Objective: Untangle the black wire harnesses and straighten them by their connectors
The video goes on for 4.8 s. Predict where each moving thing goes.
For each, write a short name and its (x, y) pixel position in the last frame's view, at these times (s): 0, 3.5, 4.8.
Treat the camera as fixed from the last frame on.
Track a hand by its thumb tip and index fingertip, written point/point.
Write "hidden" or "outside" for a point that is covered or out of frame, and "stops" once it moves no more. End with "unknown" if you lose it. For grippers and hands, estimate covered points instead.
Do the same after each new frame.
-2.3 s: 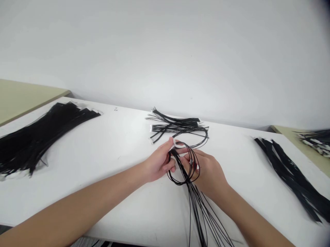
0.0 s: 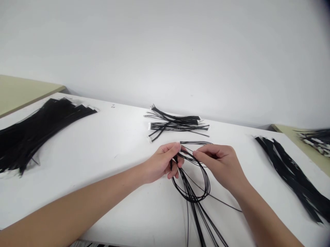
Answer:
looped black wire harness with white connectors: (191, 176) (187, 167) (182, 164)
left hand: (180, 143)/(186, 153) (171, 135)/(178, 145) (172, 136)/(178, 148)

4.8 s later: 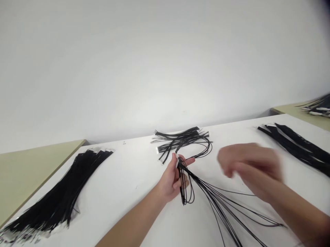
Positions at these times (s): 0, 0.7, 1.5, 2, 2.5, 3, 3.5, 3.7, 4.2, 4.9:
looped black wire harness with white connectors: (191, 175) (195, 177) (196, 178) (197, 182) (198, 182) (200, 183) (201, 184) (201, 184) (203, 185) (204, 187)
left hand: (175, 153)/(184, 162) (176, 154)/(186, 164) (178, 155)/(189, 164) (179, 155)/(189, 165) (180, 155)/(189, 165) (181, 155)/(191, 166) (182, 157)/(191, 168) (182, 156)/(191, 167) (185, 159)/(193, 169) (188, 161)/(198, 170)

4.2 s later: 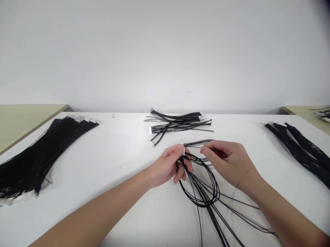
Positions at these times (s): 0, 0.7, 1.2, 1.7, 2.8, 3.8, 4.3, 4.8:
looped black wire harness with white connectors: (199, 178) (200, 181) (194, 170) (192, 169) (195, 170) (194, 170) (196, 174) (197, 176)
left hand: (183, 145)/(190, 158) (186, 148)/(196, 160) (175, 138)/(184, 147) (173, 137)/(185, 147) (176, 139)/(186, 149) (175, 139)/(185, 148) (177, 141)/(188, 153) (178, 141)/(189, 155)
right hand: (202, 149)/(202, 157) (197, 153)/(195, 160) (207, 147)/(207, 140) (191, 162)/(189, 166) (191, 158)/(187, 159) (219, 140)/(214, 137) (200, 155)/(196, 157) (200, 155)/(197, 159)

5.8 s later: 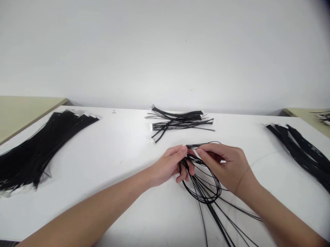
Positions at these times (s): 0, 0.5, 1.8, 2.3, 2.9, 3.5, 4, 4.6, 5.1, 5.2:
looped black wire harness with white connectors: (200, 177) (202, 179) (195, 165) (195, 167) (193, 169) (194, 170) stops
left hand: (187, 145)/(196, 157) (187, 146)/(198, 160) (172, 135)/(185, 146) (173, 135)/(185, 147) (173, 135)/(188, 148) (173, 136)/(190, 147) (176, 137)/(192, 148) (174, 136)/(189, 146) stops
right hand: (199, 152)/(197, 158) (198, 154)/(196, 159) (193, 163)/(186, 162) (191, 167)/(184, 169) (192, 166)/(180, 163) (193, 162)/(191, 164) (201, 158)/(195, 155) (200, 160)/(198, 165) (192, 163)/(186, 160) (192, 164)/(185, 160)

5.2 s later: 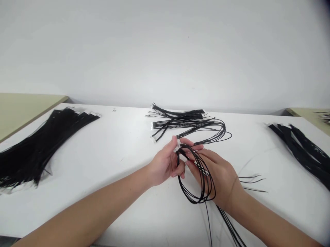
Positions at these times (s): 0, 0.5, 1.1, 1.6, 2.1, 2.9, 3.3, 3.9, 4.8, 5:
looped black wire harness with white connectors: (197, 169) (197, 169) (198, 170) (198, 171) (196, 171) (190, 169) (192, 169) (195, 171) (198, 173) (198, 174)
left hand: (174, 135)/(192, 146) (175, 135)/(192, 147) (176, 136)/(192, 147) (176, 136)/(194, 149) (177, 136)/(193, 148) (173, 134)/(187, 144) (174, 134)/(188, 144) (177, 136)/(192, 147) (182, 138)/(196, 151) (183, 139)/(197, 153)
right hand: (193, 163)/(187, 159) (195, 163)/(184, 161) (194, 163)/(185, 156) (193, 161)/(189, 156) (192, 161)/(188, 159) (224, 150)/(213, 146) (246, 137)/(234, 133) (217, 148)/(214, 147) (214, 149)/(210, 146) (209, 150)/(206, 147)

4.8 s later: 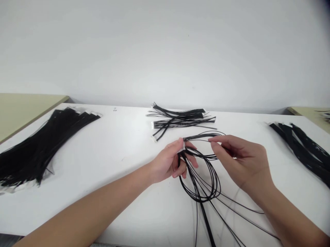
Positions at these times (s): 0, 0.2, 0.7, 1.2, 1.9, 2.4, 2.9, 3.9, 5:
looped black wire harness with white connectors: (198, 172) (199, 173) (200, 175) (200, 177) (195, 165) (199, 169) (201, 171) (201, 172) (197, 167)
left hand: (182, 137)/(196, 150) (183, 138)/(197, 152) (187, 141)/(200, 154) (187, 142)/(203, 155) (175, 133)/(189, 142) (178, 136)/(194, 146) (179, 137)/(195, 147) (181, 137)/(196, 149) (178, 134)/(190, 143)
right hand: (214, 147)/(210, 145) (210, 149)/(206, 146) (205, 150)/(203, 151) (204, 151)/(200, 150) (195, 163)/(193, 164) (193, 160)/(190, 162) (192, 162)/(188, 162) (193, 160)/(189, 166) (249, 128)/(241, 126)

